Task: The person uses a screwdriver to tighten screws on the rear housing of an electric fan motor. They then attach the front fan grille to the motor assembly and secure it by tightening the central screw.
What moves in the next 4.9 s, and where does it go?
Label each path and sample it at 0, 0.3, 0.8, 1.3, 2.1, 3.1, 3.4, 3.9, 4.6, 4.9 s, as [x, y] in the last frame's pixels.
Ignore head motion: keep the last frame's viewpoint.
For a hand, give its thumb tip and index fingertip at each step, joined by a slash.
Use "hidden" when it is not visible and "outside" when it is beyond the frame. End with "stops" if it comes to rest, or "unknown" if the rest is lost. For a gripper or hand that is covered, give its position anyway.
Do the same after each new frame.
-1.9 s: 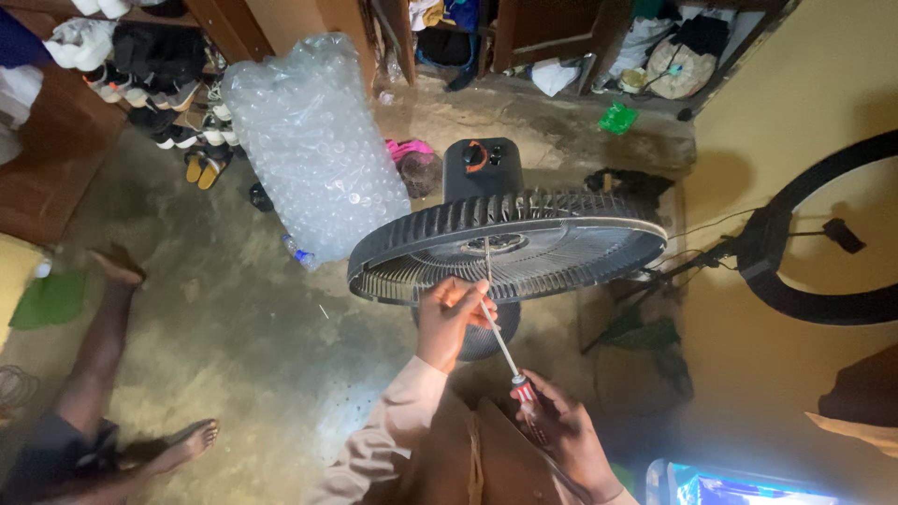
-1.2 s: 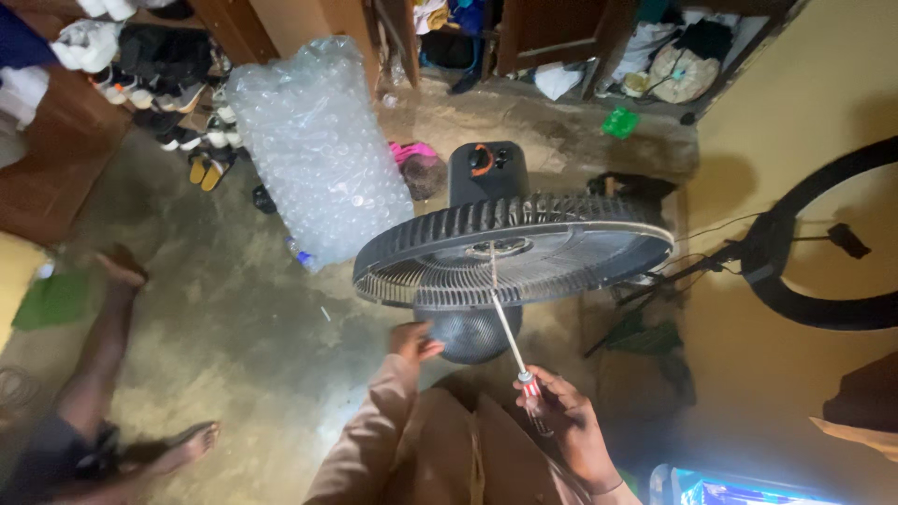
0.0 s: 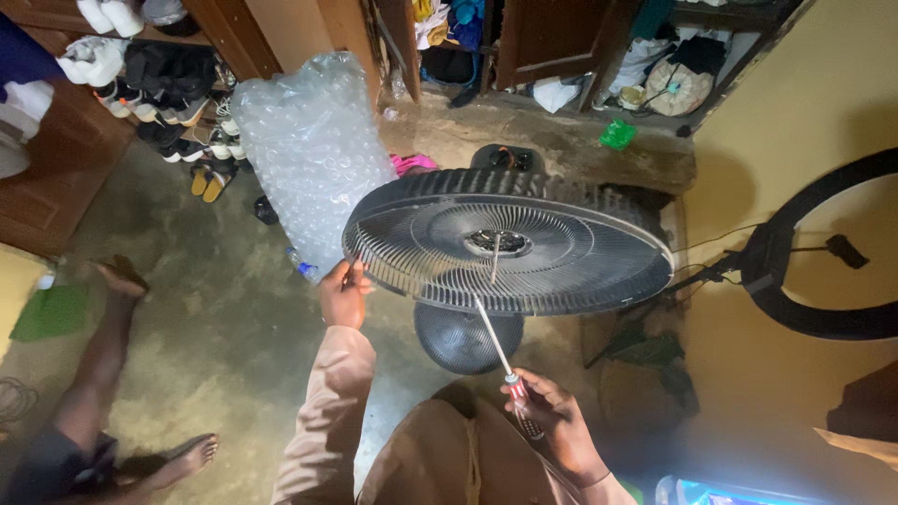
red and white handled screwdriver: [509, 373] [501, 370] [498, 362] [496, 351] [490, 342] [483, 325] [479, 322] [475, 322] stops
left hand: [359, 262]/[365, 261] [352, 248]/[351, 239] [351, 236]/[346, 226] [352, 229]/[343, 221] [355, 236]/[347, 230] [352, 241]/[347, 233] [353, 242]/[348, 234] [354, 241]/[347, 235] [355, 242]/[347, 233] [356, 258]/[337, 242]
right hand: [520, 401]/[512, 376] [513, 395]/[505, 371] [507, 387]/[501, 362] [505, 378]/[500, 354] [498, 366]/[490, 346] [491, 346]/[482, 329] [489, 340]/[476, 328] [486, 339]/[470, 326] [488, 334]/[468, 323] [486, 328]/[462, 318]

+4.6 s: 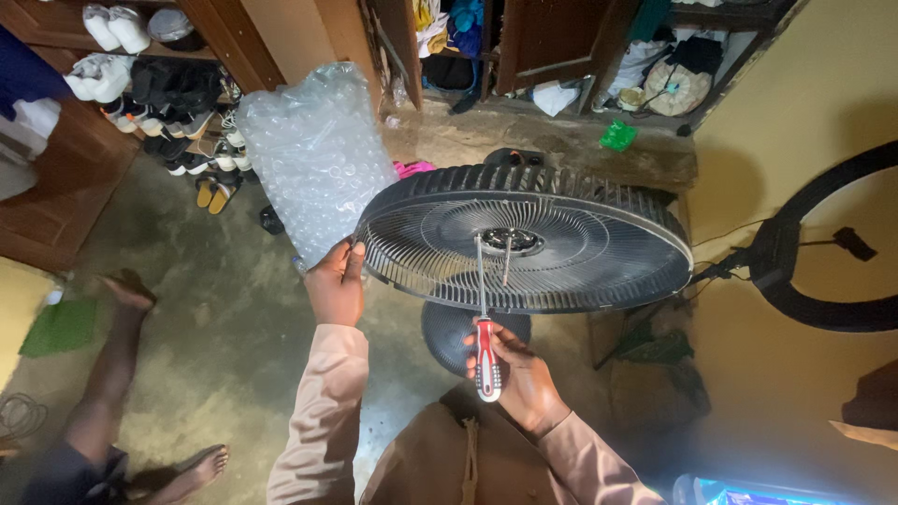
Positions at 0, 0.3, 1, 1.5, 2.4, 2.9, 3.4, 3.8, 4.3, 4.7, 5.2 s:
left hand: [361, 247]/[352, 238] [362, 262]/[342, 247] [481, 262]/[489, 263] [468, 254]/[483, 258] [507, 274]/[518, 262] stops
right hand: [495, 334]/[475, 324] [493, 328]/[469, 319] [490, 329]/[465, 318] [474, 354]/[464, 325] [500, 335]/[479, 335] [501, 332]/[478, 337] [499, 333]/[477, 332] [494, 334]/[482, 337] [491, 334]/[483, 335] [503, 328]/[485, 335] [492, 331]/[480, 334]

